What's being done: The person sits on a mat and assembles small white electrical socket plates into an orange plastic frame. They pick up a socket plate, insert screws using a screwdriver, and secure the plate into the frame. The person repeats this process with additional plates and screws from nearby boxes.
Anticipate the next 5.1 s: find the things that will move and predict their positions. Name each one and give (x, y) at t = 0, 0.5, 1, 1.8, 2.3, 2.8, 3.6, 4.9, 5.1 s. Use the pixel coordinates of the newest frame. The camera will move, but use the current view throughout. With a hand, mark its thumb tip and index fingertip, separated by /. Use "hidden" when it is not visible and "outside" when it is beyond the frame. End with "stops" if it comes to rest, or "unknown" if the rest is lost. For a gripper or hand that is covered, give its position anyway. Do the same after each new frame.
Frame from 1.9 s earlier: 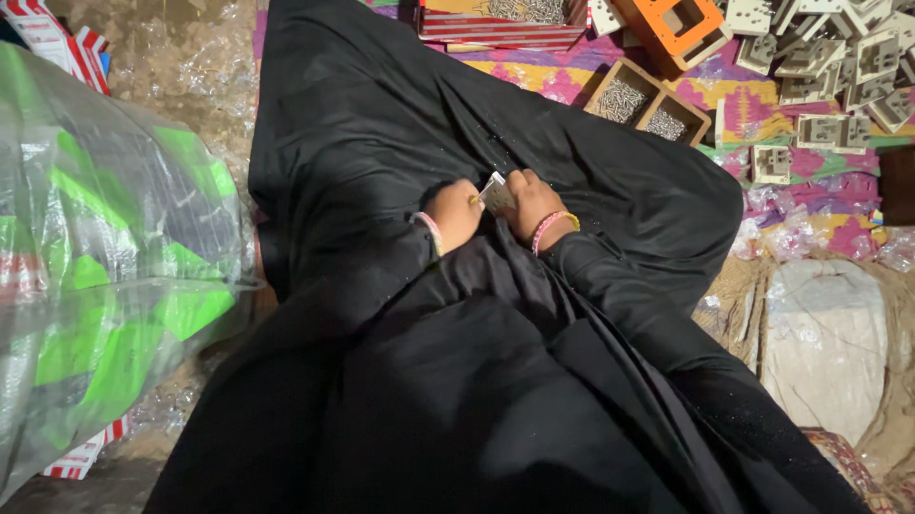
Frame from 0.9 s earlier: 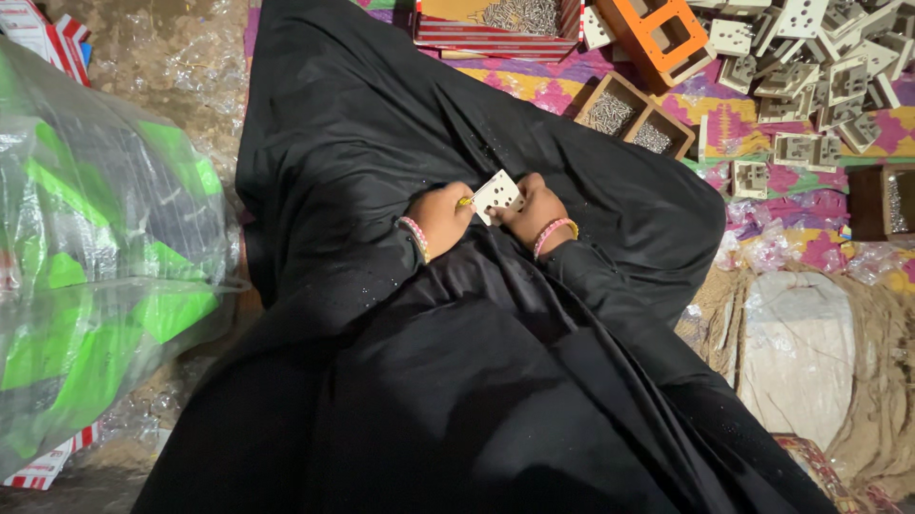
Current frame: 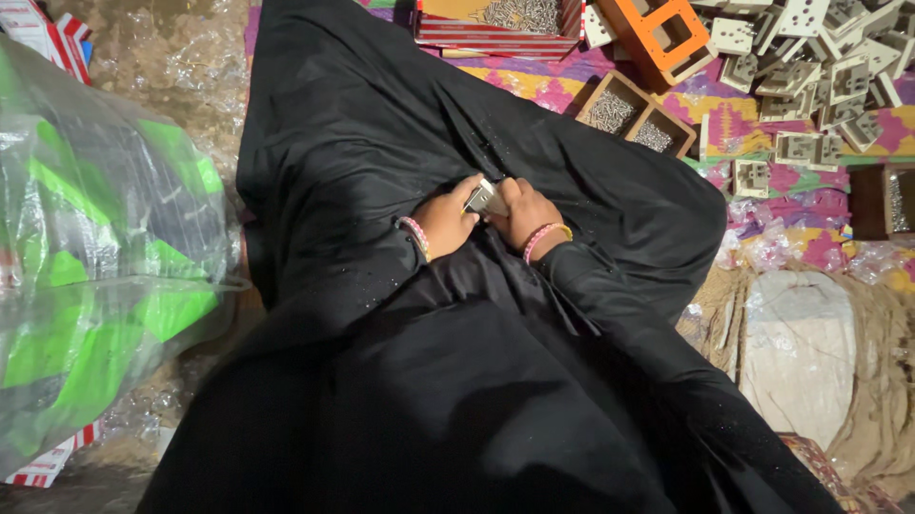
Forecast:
white socket plate: (485, 198) (480, 201) (484, 206) (493, 207) (490, 208) (491, 206) (496, 202) (544, 200) (537, 184)
yellow screwdriver: (466, 210) hidden hidden hidden hidden hidden (477, 216) (505, 96) (512, 110)
left hand: (473, 217)/(477, 175) (468, 214)/(480, 176) (475, 220)/(481, 186) (481, 219)/(477, 222) (478, 216)/(470, 217) (475, 217)/(468, 212) (477, 225)/(474, 232) (537, 115)/(537, 110) (524, 160)/(533, 158)
right hand: (490, 219)/(507, 192) (488, 219)/(505, 193) (483, 223)/(508, 222) (492, 219)/(514, 208) (485, 221)/(513, 210) (486, 222)/(514, 208) (493, 214)/(511, 221) (545, 204)/(546, 195) (546, 180)/(540, 174)

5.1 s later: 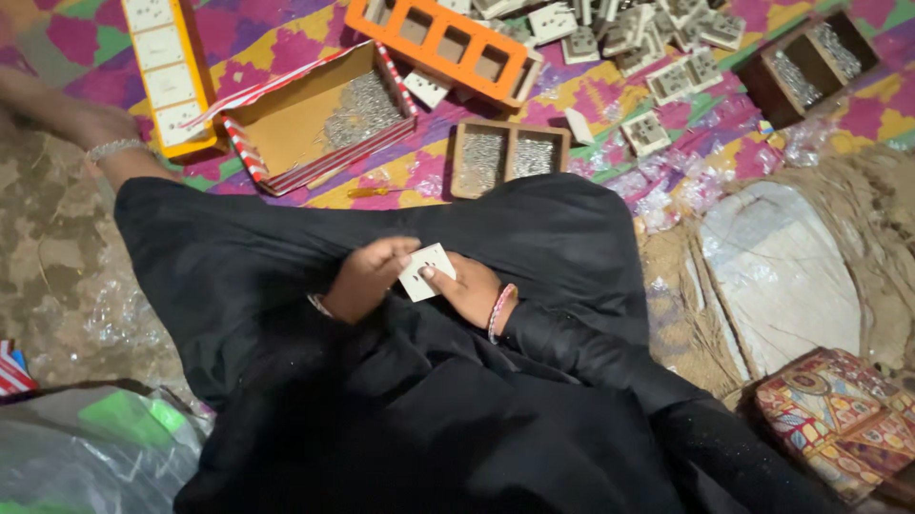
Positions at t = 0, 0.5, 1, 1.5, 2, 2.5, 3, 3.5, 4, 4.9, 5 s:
white socket plate: (426, 271) (395, 256) (393, 255) (399, 259) (393, 255) (384, 252) (387, 256) (389, 257) (388, 254) (314, 214) (315, 214)
orange plastic frame: (437, 39) (437, 39) (437, 39) (437, 39) (437, 39) (445, 44) (459, 54) (465, 59) (466, 48) (399, 181) (398, 178)
wooden switchboard base box: (450, 63) (450, 63) (450, 63) (450, 63) (450, 63) (452, 61) (462, 75) (468, 79) (466, 74) (390, 185) (387, 184)
two-compartment wooden screw tray: (509, 158) (519, 167) (545, 164) (518, 198) (504, 203) stops
left hand: (404, 257)/(414, 246) (374, 256)/(382, 245) (373, 257)/(382, 244) (379, 260)/(387, 246) (371, 256)/(379, 246) (364, 254)/(373, 246) (366, 255)/(376, 248) (367, 256)/(377, 249) (365, 259)/(374, 251) (291, 224)/(294, 209) (295, 223)/(296, 206)
right hand: (426, 271)/(425, 261) (475, 167)/(472, 150) (526, 202)/(534, 199) (514, 213)/(522, 210) (488, 207)/(494, 201) (489, 121)/(516, 53) (502, 123)/(529, 49) (503, 132)/(524, 57) (496, 117)/(526, 43) (483, 198)/(450, 143) (483, 197)/(449, 144)

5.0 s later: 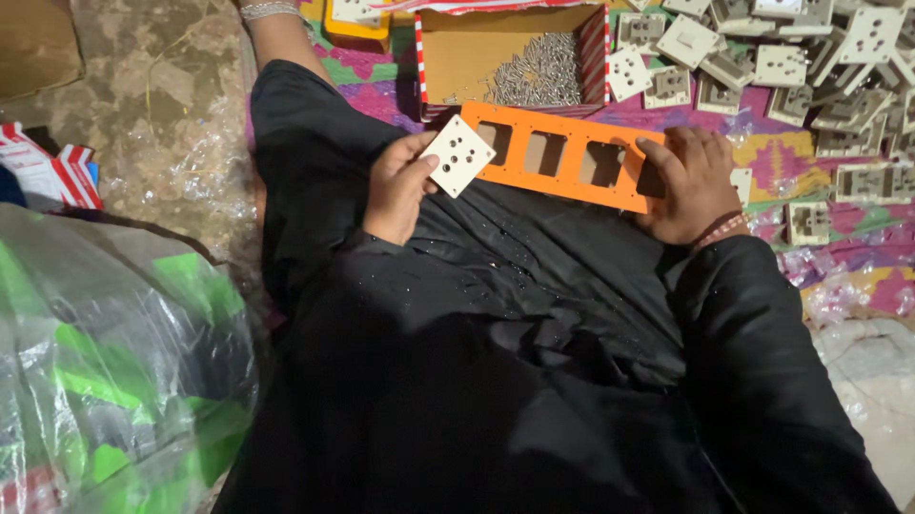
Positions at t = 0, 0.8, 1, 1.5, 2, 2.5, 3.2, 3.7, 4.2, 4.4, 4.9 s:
white socket plate: (456, 156) (483, 155) (482, 157) (487, 145) (482, 173) (486, 170) (487, 172) (508, 167) (638, 95) (662, 90) (671, 88)
orange plastic frame: (570, 157) (560, 170) (557, 170) (560, 159) (548, 175) (549, 174) (556, 175) (591, 160) (702, 158) (711, 168) (708, 169)
wooden switchboard base box: (548, 154) (572, 171) (577, 171) (586, 164) (574, 178) (573, 176) (543, 156) stops
left hand: (435, 158)/(439, 138) (487, 155)/(491, 99) (476, 204)/(484, 115) (484, 207)/(454, 105) (479, 215)/(466, 130) (488, 204)/(484, 142) (481, 207)/(484, 129) (506, 205)/(499, 123) (508, 231)/(492, 230) (518, 198)/(504, 195) outside
right hand: (642, 208)/(643, 140) (634, 217)/(631, 150) (634, 217)/(629, 150) (632, 206)/(639, 141) (631, 220)/(619, 152) (617, 213)/(618, 145) (567, 224)/(570, 136) (537, 185)/(521, 125) (638, 161)/(689, 70) (645, 160)/(715, 72) (660, 154)/(721, 70)

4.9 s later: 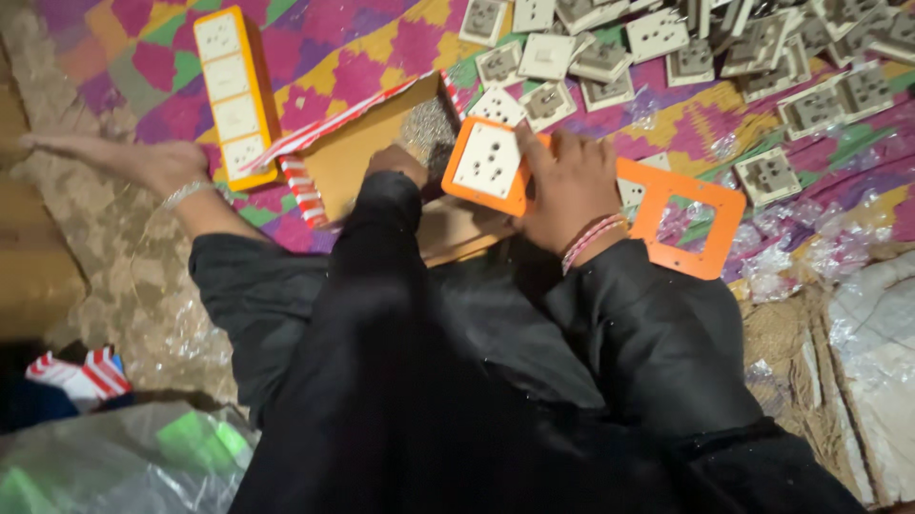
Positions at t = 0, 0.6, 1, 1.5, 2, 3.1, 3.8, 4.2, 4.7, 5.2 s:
white socket plate: (488, 158) (471, 176) (474, 179) (471, 193) (450, 217) (448, 228) (492, 145) (480, 158) (468, 181) (468, 196)
orange plastic frame: (590, 194) (571, 196) (575, 195) (572, 202) (556, 214) (551, 211) (584, 184) (575, 186) (574, 193) (580, 200)
left hand: (134, 105)/(111, 110) (407, 155)/(405, 158) (448, 276)/(445, 279) (478, 294)/(475, 294) (385, 243)/(389, 235) (429, 230)/(417, 204) (429, 164)/(429, 154) (411, 149)/(411, 147) (416, 201)/(422, 188) (446, 222)/(440, 222)
right hand: (514, 214)/(522, 126) (502, 218)/(500, 141) (503, 231)/(500, 145) (502, 248)/(498, 158) (490, 259)/(467, 181) (494, 242)/(458, 184) (506, 206)/(523, 119) (499, 215)/(508, 130) (506, 217)/(490, 148) (506, 227)/(487, 161)

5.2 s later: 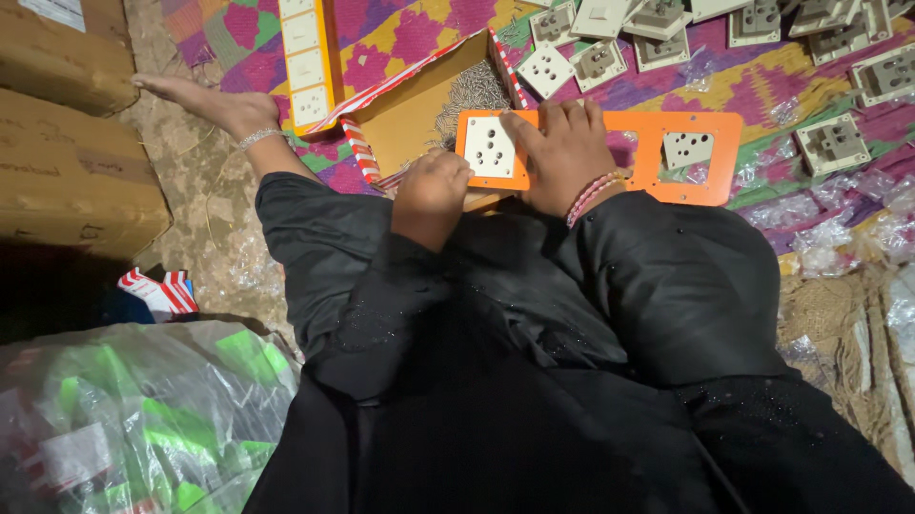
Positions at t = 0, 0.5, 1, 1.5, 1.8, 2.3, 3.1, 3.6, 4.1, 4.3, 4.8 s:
white socket plate: (489, 147) (496, 140) (538, 84) (518, 94) (512, 107) (481, 153) (490, 174) (486, 177) (491, 189) (491, 189) (489, 177)
orange plastic frame: (598, 153) (602, 152) (624, 132) (603, 129) (601, 134) (580, 151) (590, 162) (588, 168) (594, 172) (594, 172) (588, 166)
left hand: (468, 172)/(463, 173) (474, 180)/(474, 159) (465, 119)/(462, 118) (490, 125)/(488, 124) (456, 111)/(457, 102) (437, 138)/(437, 131) (500, 163)/(495, 145) (477, 130)/(474, 122) (498, 136)/(501, 120) (480, 139)/(482, 141) (453, 113)/(450, 109)
right hand: (525, 179)/(507, 112) (532, 176)/(521, 98) (542, 148)/(576, 52) (535, 151)/(552, 62) (534, 159)/(541, 74) (513, 193)/(509, 117) (516, 202)/(503, 136) (523, 217)/(512, 138) (529, 221)/(517, 152) stops

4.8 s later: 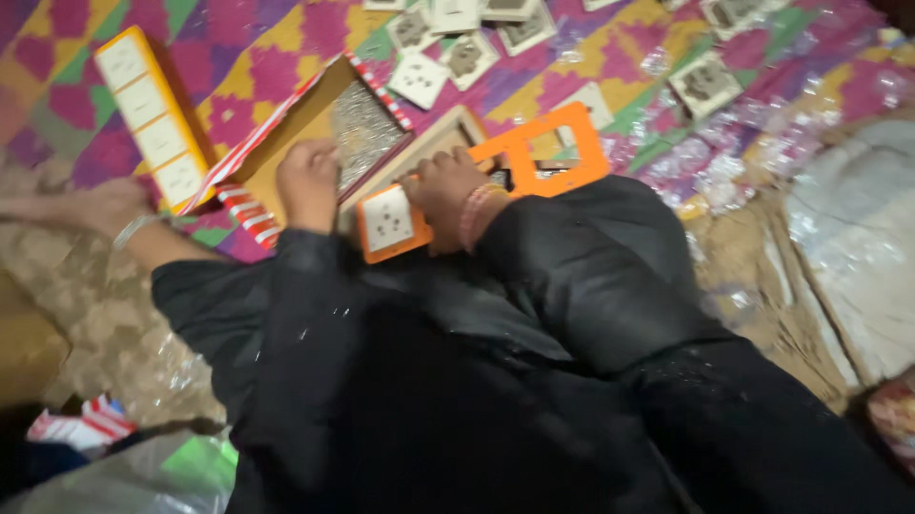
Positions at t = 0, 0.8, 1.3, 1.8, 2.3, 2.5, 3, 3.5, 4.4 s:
white socket plate: (387, 218) (397, 204) (395, 207) (396, 207) (394, 205) (393, 206) (389, 208) (395, 206) (440, 145)
orange plastic frame: (483, 181) (495, 165) (492, 173) (496, 179) (493, 173) (493, 172) (491, 177) (495, 173) (548, 152)
left hand: (334, 154)/(330, 150) (365, 149)/(348, 136) (337, 141)/(338, 140) (318, 192)/(325, 184) (368, 239)/(383, 227) (371, 237)/(377, 219) (412, 231)/(402, 229) (422, 249)/(416, 222) (441, 284)/(431, 280)
right hand: (437, 247)/(405, 183) (442, 220)/(425, 167) (441, 234)/(422, 169) (441, 246)/(419, 171) (439, 243)/(410, 161) (439, 243)/(409, 163) (436, 236)/(405, 170) (438, 228)/(402, 160) (482, 179)/(468, 111)

